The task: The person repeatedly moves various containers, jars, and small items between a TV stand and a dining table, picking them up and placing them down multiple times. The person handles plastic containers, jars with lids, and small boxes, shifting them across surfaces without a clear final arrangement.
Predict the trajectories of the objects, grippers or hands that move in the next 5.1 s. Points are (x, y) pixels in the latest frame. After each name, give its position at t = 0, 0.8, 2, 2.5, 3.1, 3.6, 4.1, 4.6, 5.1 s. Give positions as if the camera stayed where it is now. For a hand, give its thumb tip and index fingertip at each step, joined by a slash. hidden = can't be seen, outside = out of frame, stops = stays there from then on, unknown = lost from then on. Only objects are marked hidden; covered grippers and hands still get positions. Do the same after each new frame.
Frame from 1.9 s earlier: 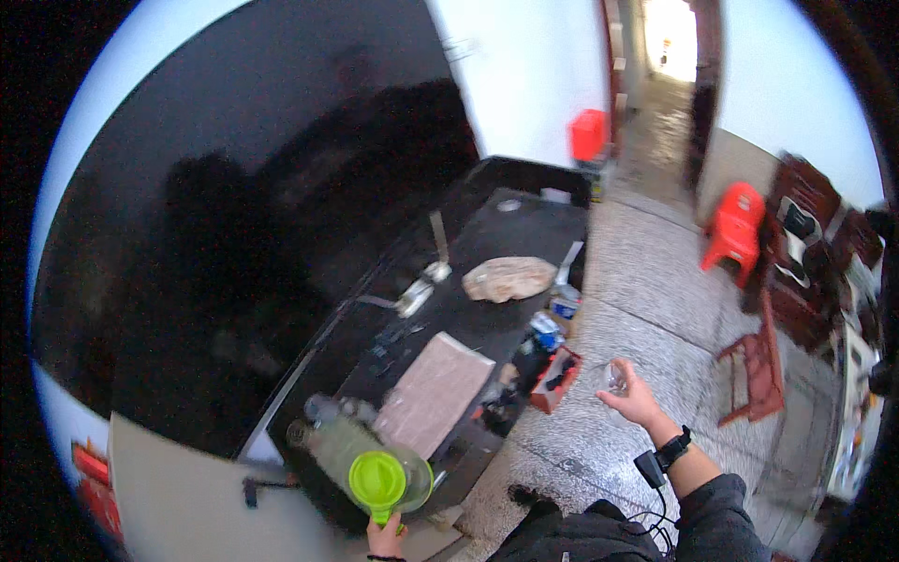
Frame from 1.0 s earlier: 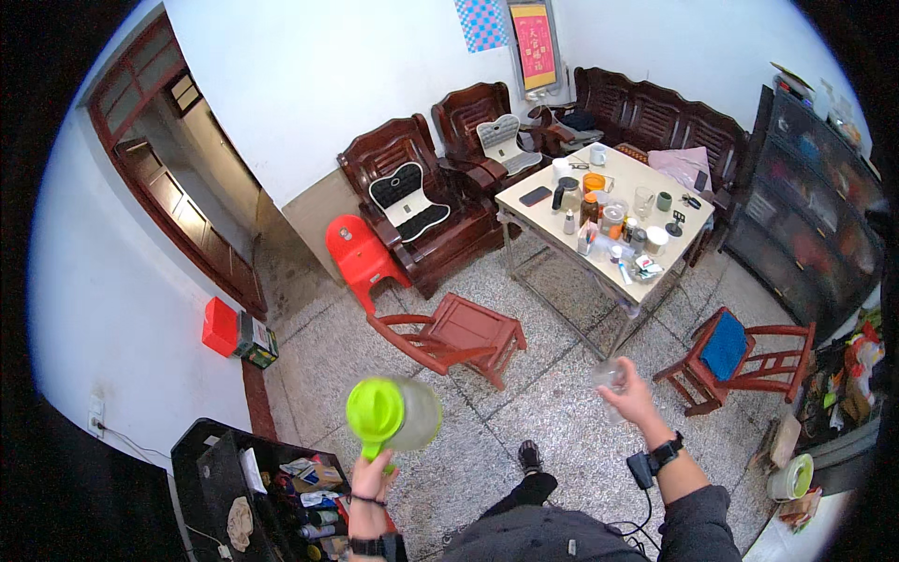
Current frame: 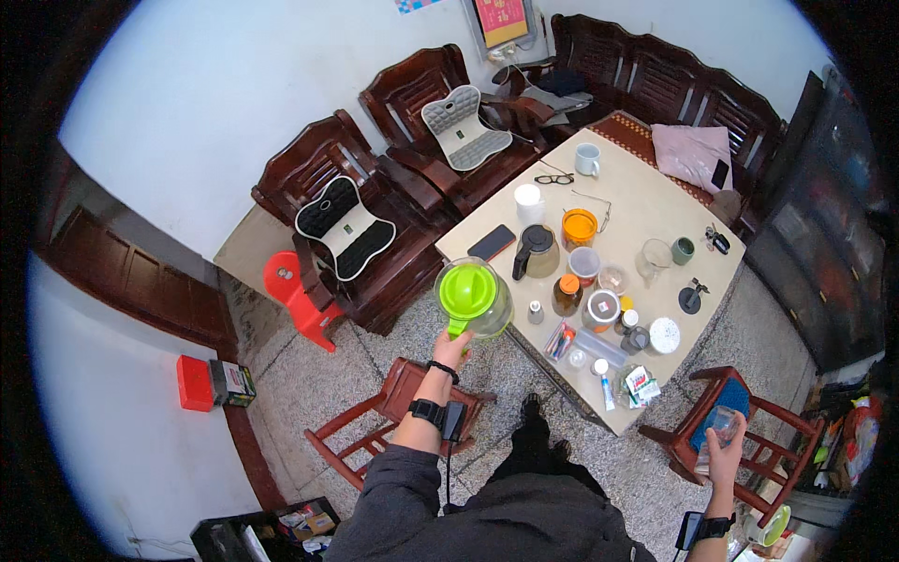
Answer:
clear pitcher with green lid: (473, 296) (494, 259) (501, 266) stops
pair of small clear glasses: (719, 429) (721, 341) (703, 255) hidden hidden hidden hidden hidden hidden
left hand: (471, 331)/(464, 328) (486, 299)/(482, 294) (446, 463)/(436, 464) (452, 511)/(444, 513) outside outside outside outside outside
right hand: (713, 431)/(737, 411) (714, 348)/(739, 335) (697, 264)/(709, 249) unknown

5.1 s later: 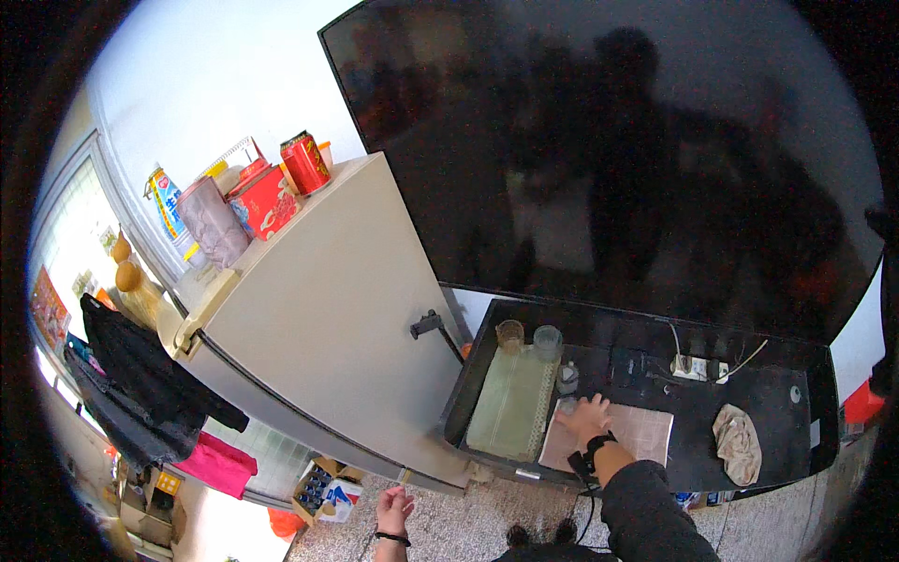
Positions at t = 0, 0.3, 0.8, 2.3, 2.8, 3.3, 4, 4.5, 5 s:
pair of small clear glasses: (570, 406) (582, 408) (693, 464) hidden hidden hidden hidden hidden hidden
left hand: (399, 492)/(398, 490) (441, 466)/(441, 462) (547, 434)/(549, 430) unknown
right hand: (559, 417)/(585, 403) (566, 423)/(587, 407) (697, 458)/(689, 458) unknown

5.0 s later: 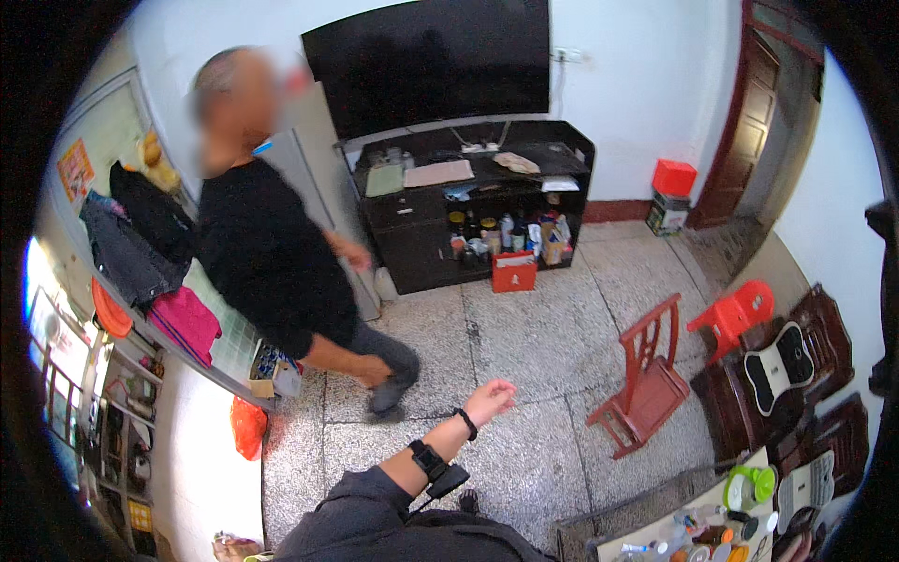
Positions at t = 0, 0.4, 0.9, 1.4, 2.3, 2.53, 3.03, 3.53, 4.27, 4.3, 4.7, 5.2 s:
small gray bottle with dark lid: (409, 160) (409, 160) (409, 160) (409, 160) (409, 160) (409, 160) (407, 161) (434, 151) (472, 149) (475, 151) (494, 202) (499, 391)
pair of translucent mugs, amber and gray: (385, 156) (385, 156) (385, 156) (385, 156) (385, 156) (385, 156) (385, 156) (386, 155) (406, 144) (408, 142) (453, 153) (555, 228)
left hand: (510, 391)/(512, 390) (407, 373)/(410, 372) (367, 339)/(370, 337) (358, 259)/(360, 259) (360, 184)/(360, 185) (371, 181)/(369, 181) (387, 176)/(381, 179) (393, 171)/(393, 176) (407, 168)/(407, 171) (410, 167)/(410, 170) (446, 176)/(446, 178) (544, 248)/(543, 252)
right hand: (795, 520)/(806, 514) (641, 365)/(645, 356) (533, 280)/(536, 278) (468, 224)/(471, 223) (420, 164)/(421, 164) (412, 168)/(420, 164) (407, 171)/(412, 162) (436, 160)/(443, 152) (469, 160)/(478, 152) (472, 161)/(482, 153) (488, 213)/(510, 213) (495, 392)/(505, 418)

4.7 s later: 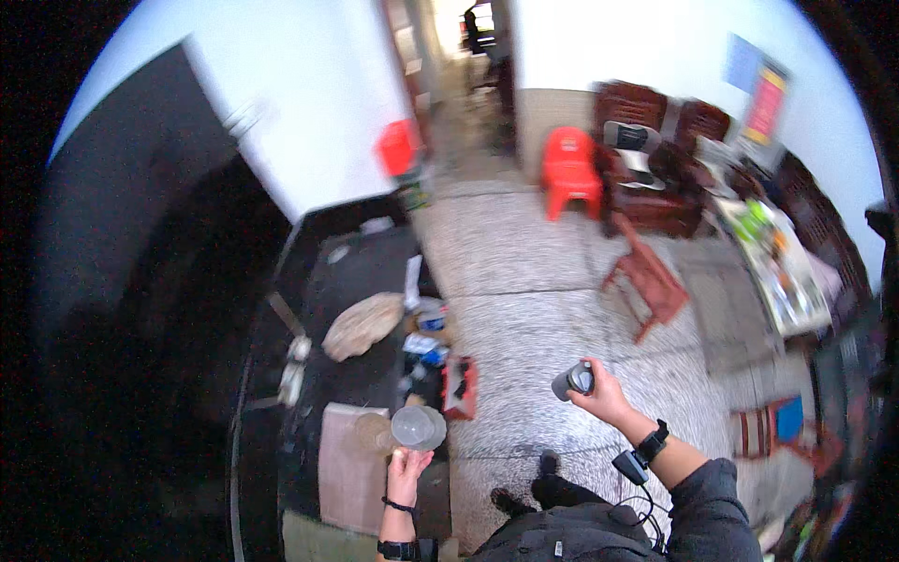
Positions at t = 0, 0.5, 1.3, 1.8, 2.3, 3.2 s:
small gray bottle with dark lid: (573, 381) (769, 390) (824, 342) (837, 325) (834, 315) (820, 310)
pair of translucent mugs, amber and gray: (399, 430) (683, 306) (801, 251) (821, 272) (820, 291) (804, 306)
left hand: (415, 451)/(416, 453) (656, 330)/(654, 332) (785, 269)/(782, 272) (809, 289)/(806, 293) (812, 313)/(809, 316) (799, 327)/(796, 328)
right hand: (571, 395)/(586, 361) (761, 395)/(776, 386) (820, 344)/(829, 345) (833, 326)/(838, 327) (831, 317)/(836, 316) (817, 314)/(821, 308)

